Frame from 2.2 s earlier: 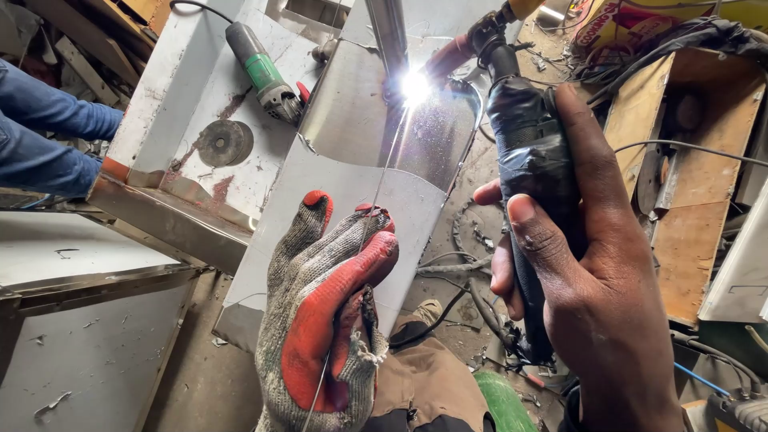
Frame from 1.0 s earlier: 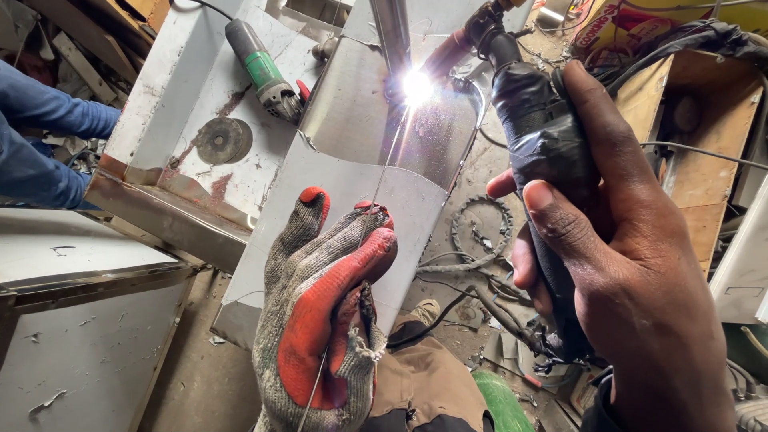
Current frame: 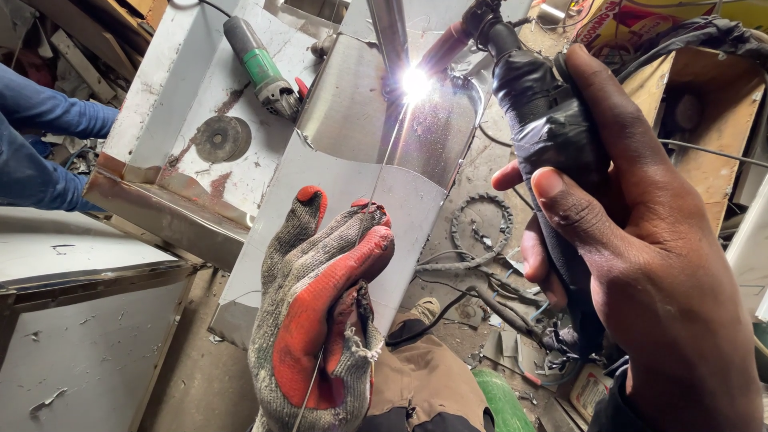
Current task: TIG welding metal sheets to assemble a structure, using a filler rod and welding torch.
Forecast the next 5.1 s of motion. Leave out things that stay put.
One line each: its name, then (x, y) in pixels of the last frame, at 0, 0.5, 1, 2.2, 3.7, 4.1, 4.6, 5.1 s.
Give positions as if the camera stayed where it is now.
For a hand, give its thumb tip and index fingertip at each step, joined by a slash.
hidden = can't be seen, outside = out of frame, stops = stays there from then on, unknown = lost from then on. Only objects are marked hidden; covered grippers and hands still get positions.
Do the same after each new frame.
black taped TIG welding torch: (551, 126) (556, 123) (548, 126) (547, 128) (531, 129) stops
thin metal filler rod: (353, 252) (353, 252) (351, 253) (325, 249) (305, 254) stops
left hand: (338, 352)/(378, 231) (341, 322)/(375, 232) (372, 260)/(381, 231) (305, 277)/(344, 225) (321, 251)/(343, 210) (335, 246)/(339, 220) (348, 252)/(347, 208) (320, 248)/(346, 210)
right hand: (543, 179)/(576, 45) (548, 173)/(576, 37) (538, 178)/(573, 45) (535, 181)/(568, 51) (510, 181)/(551, 45) (516, 178)/(561, 38) (521, 177)/(560, 34) (522, 176)/(564, 40)

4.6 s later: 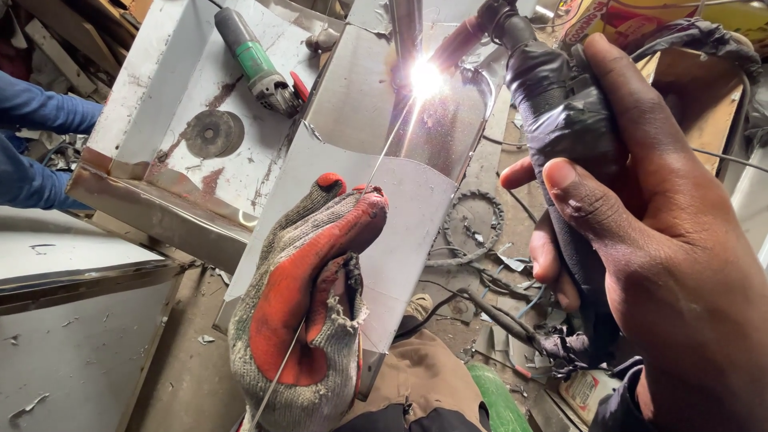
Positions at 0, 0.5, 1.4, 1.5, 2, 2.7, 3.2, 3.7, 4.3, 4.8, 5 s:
black taped TIG welding torch: (565, 118) (565, 121) (565, 134) (564, 136) (558, 139) (559, 148) (548, 150) (537, 153) (531, 164) (527, 158) (528, 158)
thin metal filler rod: (334, 254) (332, 254) (318, 261) (312, 263) (316, 265) (299, 266) (284, 268) (282, 267) (258, 276) (259, 272) (268, 268)
left hand: (367, 249)/(365, 205) (342, 246)/(367, 207) (267, 377)/(362, 201) (290, 280)/(359, 200) (325, 272)/(360, 202) (297, 260)/(342, 198) (241, 354)/(346, 194) (269, 275)/(336, 201) (184, 369)/(326, 207) (189, 353)/(329, 198) (217, 353)/(336, 194)
right hand: (552, 173)/(593, 29) (554, 172)/(596, 36) (552, 183)/(592, 48) (549, 182)/(586, 55) (542, 188)/(587, 57) (545, 196)/(596, 69) (526, 199)/(589, 69) (508, 205)/(579, 71) (508, 206)/(573, 92) (495, 203)/(573, 82) (495, 205)/(573, 84)

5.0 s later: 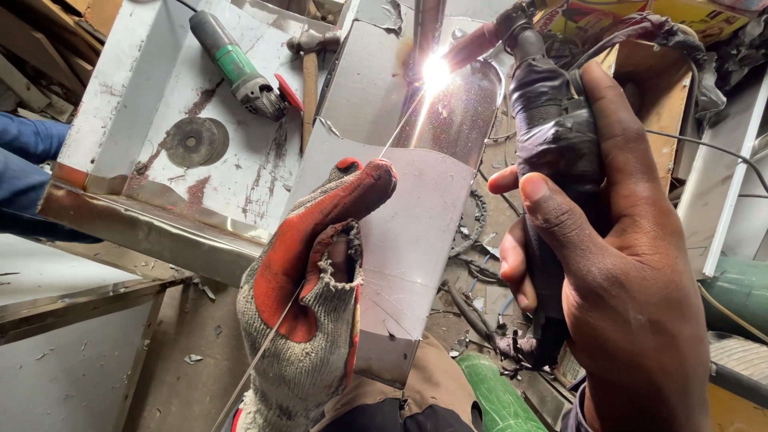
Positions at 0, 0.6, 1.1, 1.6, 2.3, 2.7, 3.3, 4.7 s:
black taped TIG welding torch: (556, 132) (549, 137) (540, 145) (524, 157) (498, 156) (474, 154) (461, 154) (425, 165)
thin metal filler rod: (319, 254) (287, 252) (289, 253) (250, 254) (203, 228) (191, 214) (189, 209) (171, 191)
left hand: (295, 336)/(367, 181) (307, 225)/(344, 182) (310, 223)/(348, 176) (262, 223)/(332, 170) (255, 177)/(306, 153) (239, 177)/(291, 145) (241, 171)/(290, 139) (219, 156)/(283, 132)
right hand: (528, 179)/(592, 61) (516, 184)/(579, 67) (509, 192)/(578, 72) (473, 216)/(577, 84) (448, 206)/(568, 89) (418, 206)/(539, 92) (397, 201)/(524, 101) (361, 212)/(489, 129)

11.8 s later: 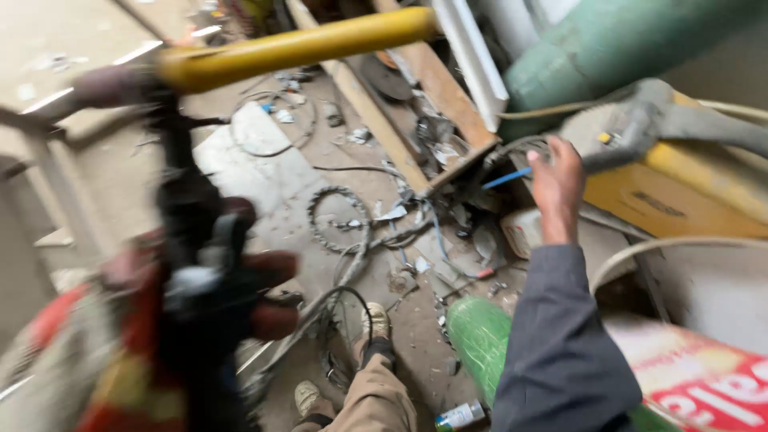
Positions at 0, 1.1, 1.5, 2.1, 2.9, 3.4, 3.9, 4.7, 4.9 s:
thin metal filler rod: (14, 386) outside outside outside outside hidden hidden hidden hidden
left hand: (153, 136)/(274, 110) outside outside outside unknown

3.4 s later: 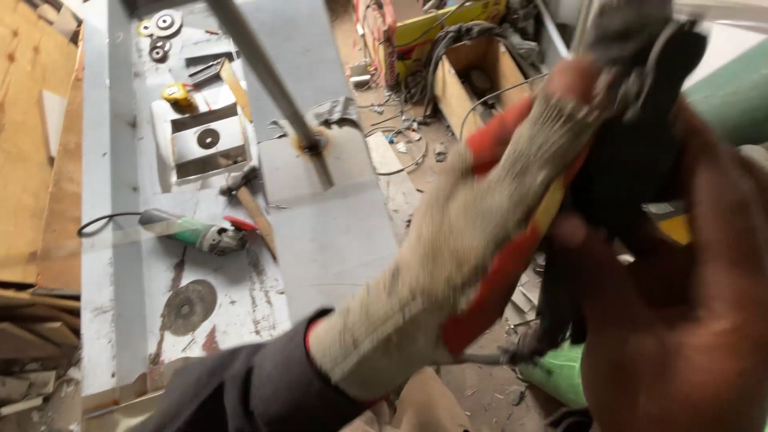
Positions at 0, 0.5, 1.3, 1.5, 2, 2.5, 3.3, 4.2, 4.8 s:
black taped TIG welding torch: (618, 132) (655, 129) (528, 86) (449, 143) (448, 180) (381, 183) (373, 178) (367, 175) (360, 178)
thin metal filler rod: hidden hidden (475, 279) (412, 311) (278, 284) (255, 269) (257, 252) (250, 255) (229, 239)
right hand: (578, 222)/(679, 120) (619, 119)/(632, 104) (647, 242)/(630, 149) (609, 248)/(593, 126) (430, 210)/(472, 113) (366, 199)/(399, 140) (360, 208)/(385, 142) (354, 203)/(372, 131) (339, 214)/(380, 138)

